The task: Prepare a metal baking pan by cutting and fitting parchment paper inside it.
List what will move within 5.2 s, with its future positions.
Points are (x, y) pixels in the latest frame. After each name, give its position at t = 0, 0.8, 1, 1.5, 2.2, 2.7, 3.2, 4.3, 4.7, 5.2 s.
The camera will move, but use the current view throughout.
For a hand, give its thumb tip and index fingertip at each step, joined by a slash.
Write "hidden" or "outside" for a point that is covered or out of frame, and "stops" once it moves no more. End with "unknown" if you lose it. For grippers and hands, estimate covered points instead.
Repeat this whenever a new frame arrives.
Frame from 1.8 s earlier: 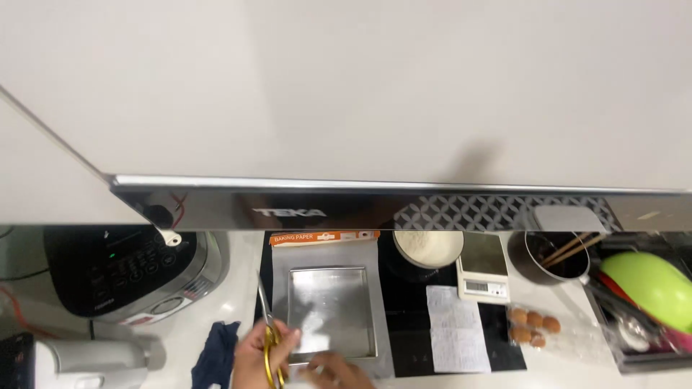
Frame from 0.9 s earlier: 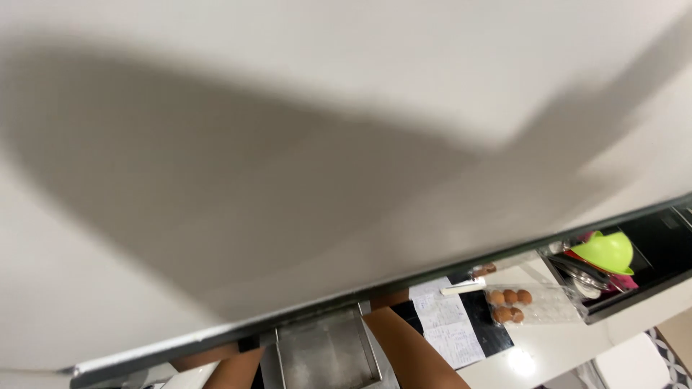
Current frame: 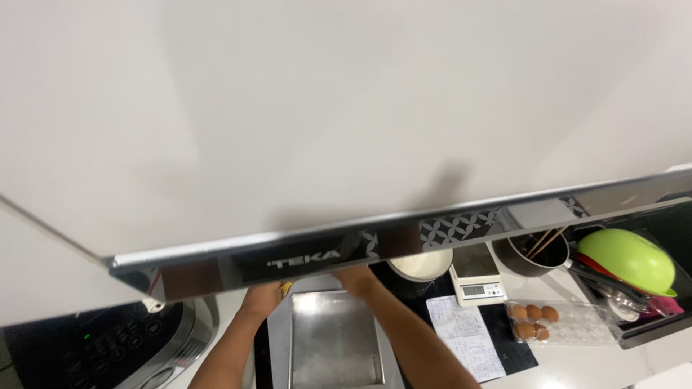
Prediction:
yellow-handled scissors: (285, 287) (262, 330) (268, 350) (290, 356) outside outside outside outside outside outside
square metal baking pan: (335, 338) (329, 349) (375, 348) (427, 352) (417, 344) stops
orange baking paper box with roll: hidden (280, 286) (271, 305) (282, 318) (281, 332) stops
parchment paper sheet: (324, 324) (316, 346) (310, 345) (341, 346) (334, 325) (328, 332) stops
left hand: (279, 288)/(289, 274) (253, 343)/(250, 320) (264, 367)/(254, 343) (285, 362)/(276, 350) outside outside outside outside outside outside
right hand: (338, 271)/(333, 262) (375, 323)/(369, 310) (400, 299)/(392, 290) (396, 307)/(375, 302) outside/(309, 386) outside outside outside outside outside

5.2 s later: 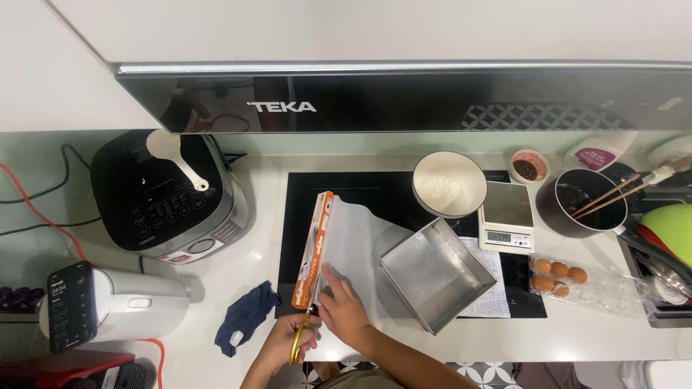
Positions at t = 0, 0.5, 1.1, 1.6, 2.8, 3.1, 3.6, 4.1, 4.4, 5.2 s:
yellow-handled scissors: (304, 322) (304, 315) (305, 311) (305, 310) (313, 295) (312, 293) (313, 297) (315, 302) (312, 297) (316, 290)
parchment paper sheet: (358, 257) (358, 258) (359, 257) (360, 259) (361, 257) (361, 256) (360, 276) (366, 285) stops
left hand: (311, 333)/(319, 323) (316, 322)/(306, 320) (319, 315)/(305, 317) (318, 316)/(305, 316) (327, 301)/(308, 298) (326, 300)/(309, 296) (328, 311)/(307, 305) (331, 308)/(310, 304) (330, 291)/(318, 297) (332, 297)/(317, 295)
right hand: (322, 309)/(325, 305) (321, 312)/(325, 309) (321, 312)/(325, 309) (322, 312)/(326, 310) (326, 310)/(328, 307) (327, 312)/(337, 309) (350, 207)/(358, 200) (348, 217)/(356, 216) (347, 225)/(345, 222) (351, 240)/(349, 236)

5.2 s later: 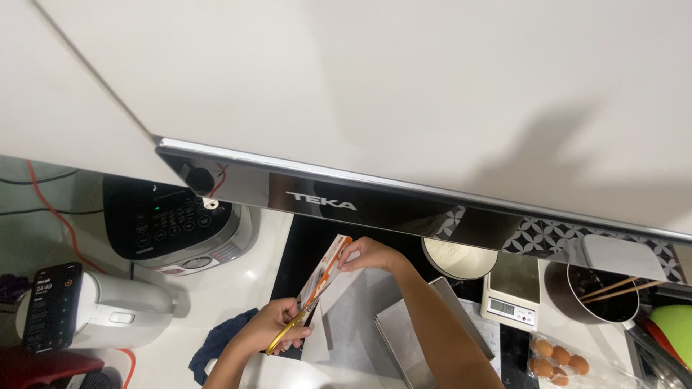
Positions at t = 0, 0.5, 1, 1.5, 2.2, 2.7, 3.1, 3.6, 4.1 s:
yellow-handled scissors: (296, 319) (300, 312) (302, 309) (302, 310) (314, 302) (318, 299) (322, 296) (293, 305) (281, 307)
orange baking paper box with roll: (321, 279) (321, 279) (321, 279) (321, 279) (321, 279) (321, 279) (321, 279) (316, 289) (301, 296)
left hand: (311, 330)/(296, 324) (316, 321)/(300, 314) (319, 315)/(302, 310) (316, 321)/(302, 312) (328, 311)/(313, 304) (332, 307)/(317, 300) (333, 309)/(320, 301) (314, 314)/(287, 306) (299, 311)/(282, 308)
right hand: (341, 272)/(340, 266) (340, 272)/(338, 268) (344, 274)/(337, 267) (351, 280)/(337, 272) (347, 286)/(335, 278) (346, 287)/(334, 278) (349, 290)/(332, 276) (362, 283)/(357, 251) (328, 322)/(325, 323)

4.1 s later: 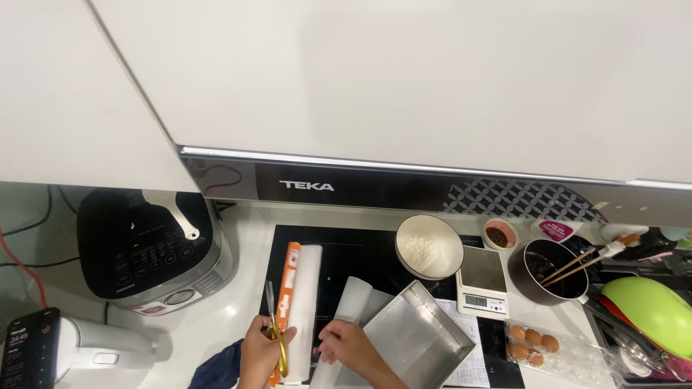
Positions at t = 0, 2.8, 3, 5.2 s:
yellow-handled scissors: (275, 330) outside outside hidden
orange baking paper box with roll: (295, 308) outside outside outside
left hand: (293, 330)/(276, 331) outside outside unknown
right hand: (324, 335)/(321, 338) outside outside outside

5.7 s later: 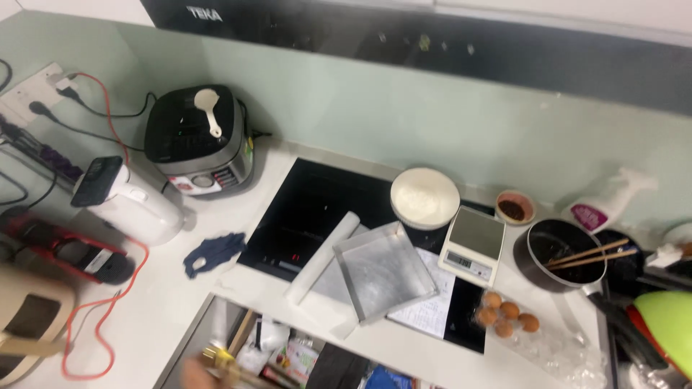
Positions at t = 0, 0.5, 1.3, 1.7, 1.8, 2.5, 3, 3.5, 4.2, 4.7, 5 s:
yellow-handled scissors: (225, 363) (200, 304) (167, 226) stops
square metal baking pan: (385, 272) (362, 254) (397, 178) (326, 217) (340, 218) (304, 197) (276, 175) (270, 162) stops
parchment paper sheet: (333, 281) (333, 281) (318, 220) (310, 245) (314, 245) (297, 232) (306, 234) (304, 235) (301, 223) (297, 209) (298, 213)
left hand: (212, 351)/(189, 336) (280, 296)/(263, 267) (280, 203)/(290, 202) (288, 228)/(289, 228) (285, 220)/(298, 240) (272, 221)/(270, 220) (267, 214)/(259, 219) (261, 208)/(255, 216) (267, 203)/(272, 198) (268, 196)/(271, 184) (266, 207)/(276, 195)

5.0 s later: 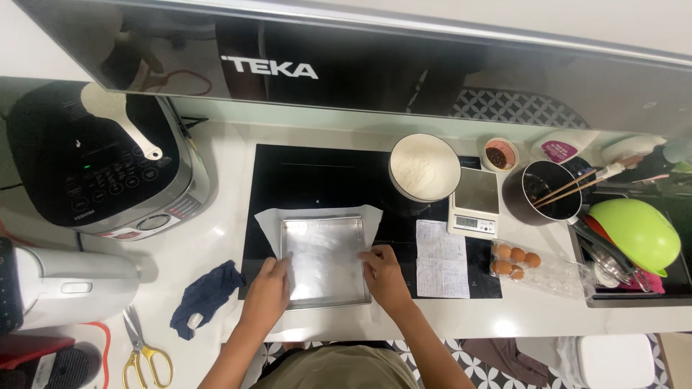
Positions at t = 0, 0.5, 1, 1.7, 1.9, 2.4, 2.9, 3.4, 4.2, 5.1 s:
yellow-handled scissors: (140, 348) (140, 348) (140, 348) (140, 348) (140, 348) (140, 348) (140, 348) (140, 348) outside outside
square metal baking pan: (325, 261) (327, 260) (330, 253) (335, 247) (337, 249) (345, 286) (338, 308) (337, 301) stops
parchment paper sheet: (323, 269) (322, 268) (326, 261) (331, 254) (333, 256) (345, 287) (337, 311) (327, 319) (334, 289) (332, 296)
left hand: (284, 279)/(290, 257) (290, 286)/(288, 259) (289, 280)/(287, 258) (301, 290)/(293, 246) (302, 291)/(295, 246) (307, 331)/(301, 284) (299, 350)/(296, 305) (178, 357)/(171, 353) outside outside/(303, 374)
right hand: (365, 266)/(361, 253) (368, 285)/(366, 240) (373, 282)/(370, 239) (377, 282)/(375, 231) (377, 284)/(377, 232) (391, 324)/(385, 265) (385, 353)/(383, 292) (384, 366)/(398, 323) (299, 351)/(303, 356) (300, 358)/(302, 362)

